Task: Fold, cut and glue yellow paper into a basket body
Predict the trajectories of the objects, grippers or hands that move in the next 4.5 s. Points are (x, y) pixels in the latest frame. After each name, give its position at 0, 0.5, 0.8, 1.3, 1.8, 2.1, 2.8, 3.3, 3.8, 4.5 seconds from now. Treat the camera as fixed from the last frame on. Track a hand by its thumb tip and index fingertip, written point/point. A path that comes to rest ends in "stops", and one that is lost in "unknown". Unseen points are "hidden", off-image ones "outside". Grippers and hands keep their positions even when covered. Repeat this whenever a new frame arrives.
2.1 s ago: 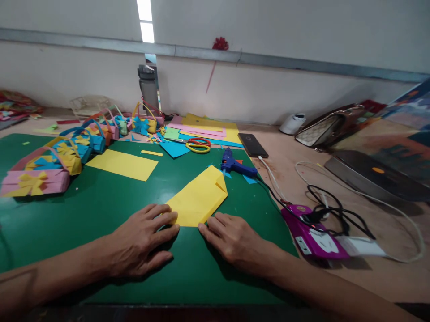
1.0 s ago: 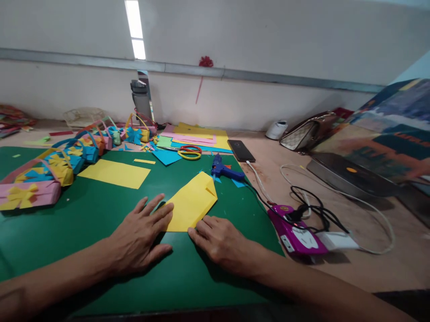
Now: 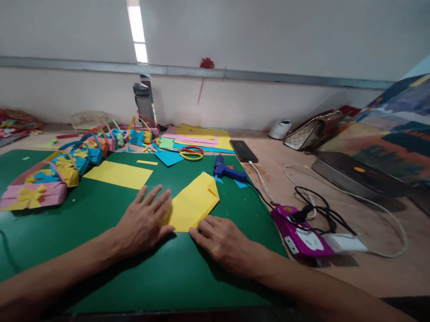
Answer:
large creased yellow paper sheet: (191, 205) (186, 204) (179, 209) (176, 211) (184, 217) (185, 216) (188, 213) (185, 217) (181, 208) (183, 207)
left hand: (175, 227)/(175, 206) (171, 228)/(178, 232) (163, 225)/(165, 234) (157, 231)/(172, 236) (160, 227)/(162, 231) (160, 227)/(162, 232) (156, 218)/(156, 227) (164, 225)/(158, 235) (160, 225)/(156, 236) (161, 226)/(160, 236)
right hand: (200, 240)/(191, 233) (207, 212)/(197, 207) (211, 207)/(203, 204) (202, 210)/(191, 205) (196, 217)/(199, 207) (200, 226)/(211, 227) (210, 225)/(221, 226) (212, 233)/(213, 223) (211, 221)/(212, 226) (209, 220)/(210, 228)

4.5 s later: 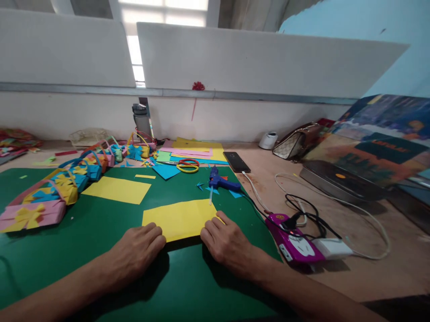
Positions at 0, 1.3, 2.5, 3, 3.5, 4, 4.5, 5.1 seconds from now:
large creased yellow paper sheet: (181, 220) (174, 222) (175, 222) (168, 218) (172, 237) (178, 247) (176, 252) (178, 248)
left hand: (160, 241)/(158, 252) (153, 245)/(166, 226) (181, 241)/(189, 242) (180, 260)/(191, 250) (160, 217)/(168, 203) (168, 221)/(172, 220) (174, 253)/(187, 232) (146, 266)/(163, 253)
right hand: (206, 232)/(207, 240) (197, 233)/(201, 227) (179, 204)/(180, 206) (182, 201)/(180, 204) (193, 283)/(186, 273) (192, 311)/(189, 304) (185, 269)/(185, 255) (209, 262)/(206, 244)

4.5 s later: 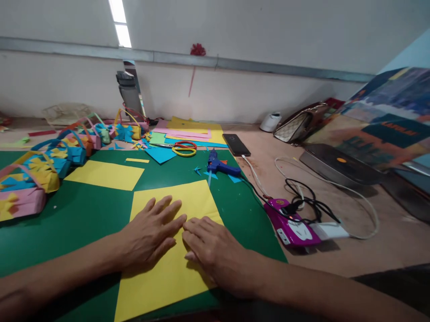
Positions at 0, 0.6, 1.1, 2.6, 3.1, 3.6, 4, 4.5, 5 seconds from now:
large creased yellow paper sheet: (174, 238) (176, 234) (174, 236) (176, 238) (184, 229) (187, 233) (185, 234) (188, 226) (192, 227)
left hand: (172, 238)/(186, 218) (143, 253)/(160, 240) (129, 213)/(136, 199) (148, 193)/(149, 189) (149, 194)/(150, 192) (149, 199)/(152, 185) (149, 205)/(151, 185) (155, 197)/(152, 182) (155, 198)/(157, 200)
right hand: (184, 256)/(183, 241) (208, 248)/(205, 229) (217, 192)/(214, 186) (195, 224)/(191, 223) (204, 218)/(196, 213) (211, 222)/(196, 217) (198, 217)/(190, 213) (180, 234)/(175, 230) (180, 236)/(174, 228)

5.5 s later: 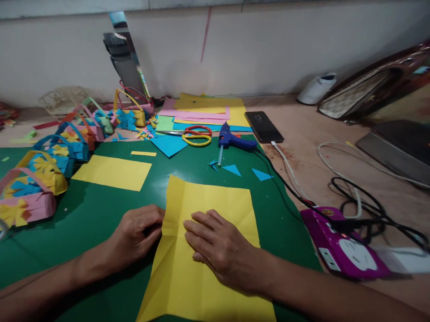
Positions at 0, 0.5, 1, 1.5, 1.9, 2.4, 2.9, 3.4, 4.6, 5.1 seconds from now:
large creased yellow paper sheet: (207, 245) (207, 245) (208, 244) (207, 242) (208, 243) (215, 244) (217, 240) (217, 244) (213, 240) (213, 240)
left hand: (164, 220)/(169, 229) (164, 209)/(169, 216) (176, 192)/(165, 200) (175, 192)/(165, 199) (179, 188)/(170, 200) (181, 208)/(183, 215) (181, 223)/(189, 209) (181, 223)/(189, 215) (176, 227)/(182, 228) (176, 225)/(182, 228)
right hand: (193, 252)/(185, 239) (191, 252)/(185, 240) (189, 256)/(186, 242) (187, 252)/(184, 229) (186, 253)/(182, 228) (190, 242)/(185, 229) (199, 230)/(195, 238) (206, 206)/(196, 203) (191, 210)/(188, 201) (200, 204)/(187, 204)

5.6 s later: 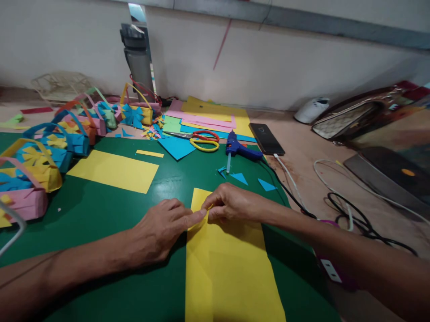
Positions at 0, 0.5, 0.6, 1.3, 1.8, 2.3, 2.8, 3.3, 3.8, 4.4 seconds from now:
left hand: (183, 226)/(206, 216) (187, 223)/(198, 226) (187, 222)/(194, 225) (189, 218)/(195, 221) (190, 228)/(209, 225) (197, 237)/(213, 234) (194, 233)/(210, 234) (190, 225)/(205, 221) (192, 218)/(202, 218) (191, 216)/(199, 217)
right hand: (211, 215)/(203, 219) (205, 216)/(206, 220) (205, 214)/(207, 218) (213, 212)/(209, 213) (222, 214)/(211, 208) (224, 215)/(214, 212) (221, 218)/(215, 221) (221, 215)/(218, 221) (218, 211)/(215, 217) (207, 218)/(211, 215)

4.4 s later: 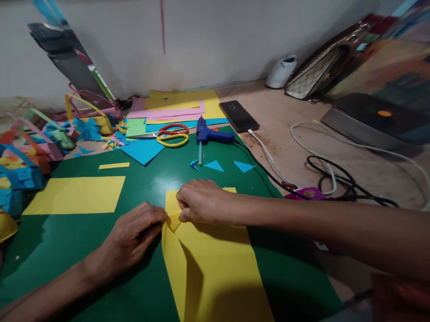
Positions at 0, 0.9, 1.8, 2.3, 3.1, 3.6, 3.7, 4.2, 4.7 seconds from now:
large creased yellow paper sheet: (208, 248) (210, 252) (210, 249) (210, 251) (212, 250) (216, 256) (215, 254) (211, 260) (217, 261)
left hand: (160, 222)/(170, 221) (160, 222)/(169, 223) (161, 222)/(169, 223) (161, 222)/(170, 222) (162, 222)/(170, 222) (159, 220)/(167, 223) (158, 220)/(164, 224) (161, 218)/(167, 224) (178, 226)/(185, 231)
right hand: (183, 218)/(188, 213) (175, 228)/(180, 209) (191, 195)/(194, 191) (183, 221)/(188, 206) (184, 218)/(188, 200) (210, 198)/(212, 195) (225, 206)/(226, 205) (255, 243)/(237, 245) (254, 242)/(238, 244)

